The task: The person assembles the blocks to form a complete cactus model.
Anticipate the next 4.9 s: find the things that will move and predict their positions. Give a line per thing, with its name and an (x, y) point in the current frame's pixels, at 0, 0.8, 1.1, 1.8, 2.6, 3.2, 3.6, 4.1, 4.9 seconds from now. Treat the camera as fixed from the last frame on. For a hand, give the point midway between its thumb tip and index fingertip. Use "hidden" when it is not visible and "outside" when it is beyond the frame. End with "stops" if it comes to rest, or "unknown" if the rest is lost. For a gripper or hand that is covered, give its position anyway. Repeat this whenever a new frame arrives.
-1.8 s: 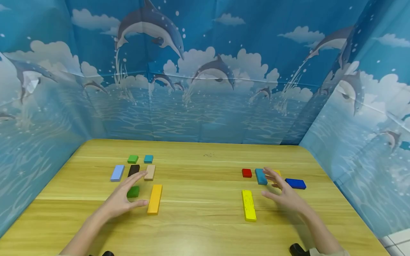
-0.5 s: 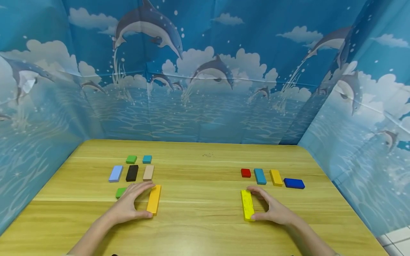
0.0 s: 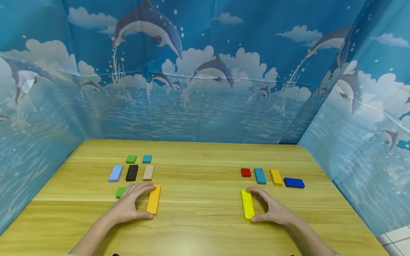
long orange block: (154, 200) (155, 201) (167, 202) (199, 218) (210, 229) stops
long bright yellow block: (247, 204) (247, 204) (247, 204) (247, 204) (247, 204) (247, 204) (247, 204) (248, 204) (235, 196)
left hand: (161, 201) (164, 202) (175, 203) (207, 220) (220, 231) (221, 231) (221, 232) (221, 227) (220, 226)

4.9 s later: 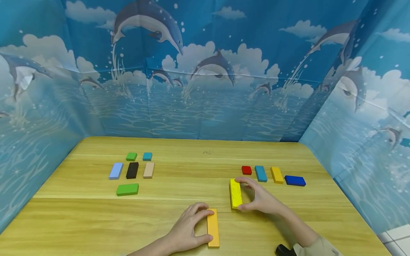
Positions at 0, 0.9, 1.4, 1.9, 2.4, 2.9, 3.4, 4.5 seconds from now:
long bright yellow block: (236, 193) (215, 190) (213, 192) (212, 192) (211, 193) stops
left hand: (221, 224) (221, 224) (221, 224) (220, 224) (220, 223) (220, 224) (220, 225) (218, 214)
right hand: (242, 192) (221, 190) (219, 191) (219, 188) (218, 189) stops

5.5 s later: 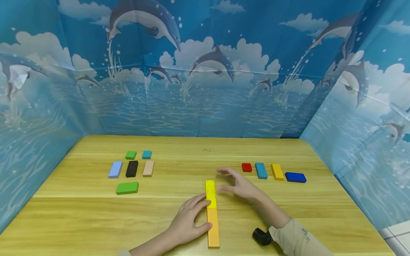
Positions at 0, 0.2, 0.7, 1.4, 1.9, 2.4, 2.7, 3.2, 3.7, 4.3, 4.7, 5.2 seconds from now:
small red block: (247, 167) (247, 167) (247, 167) (247, 167) (247, 167) (247, 167) (247, 167) (247, 167) (242, 165) (226, 165) (216, 169) (210, 171)
right hand: (224, 178) (231, 171) (251, 161) (255, 164) (255, 165) (255, 167) (255, 168) (254, 168) (249, 165) (233, 166) (223, 168) (217, 172)

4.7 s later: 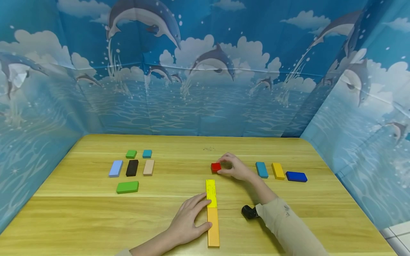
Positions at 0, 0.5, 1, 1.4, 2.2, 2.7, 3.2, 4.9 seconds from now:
small red block: (216, 168) (211, 170) (210, 171) (210, 173) stops
right hand: (223, 168) (218, 171) (218, 169) (217, 170) (217, 174) (217, 174) (217, 173) (297, 167)

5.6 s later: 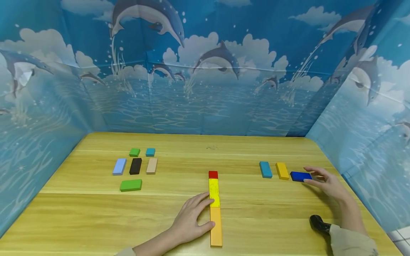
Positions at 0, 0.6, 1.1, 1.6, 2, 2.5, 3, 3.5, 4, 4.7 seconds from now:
dark blue block: (301, 176) (301, 176) (301, 176) (301, 177) (300, 170) (283, 166) (259, 171) (242, 183) (233, 189) (228, 189)
right hand: (311, 173) (311, 176) (311, 176) (312, 176) (310, 171) (293, 167) (269, 172) (251, 183) (242, 188) (237, 189)

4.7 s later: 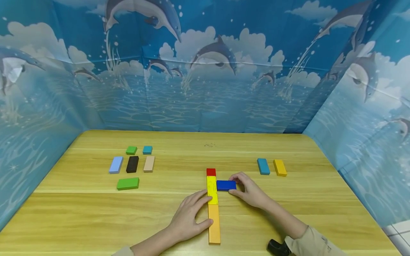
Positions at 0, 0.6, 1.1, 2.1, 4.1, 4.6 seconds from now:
right hand: (235, 186) (234, 186) (235, 184) (281, 160) (287, 167) (285, 162)

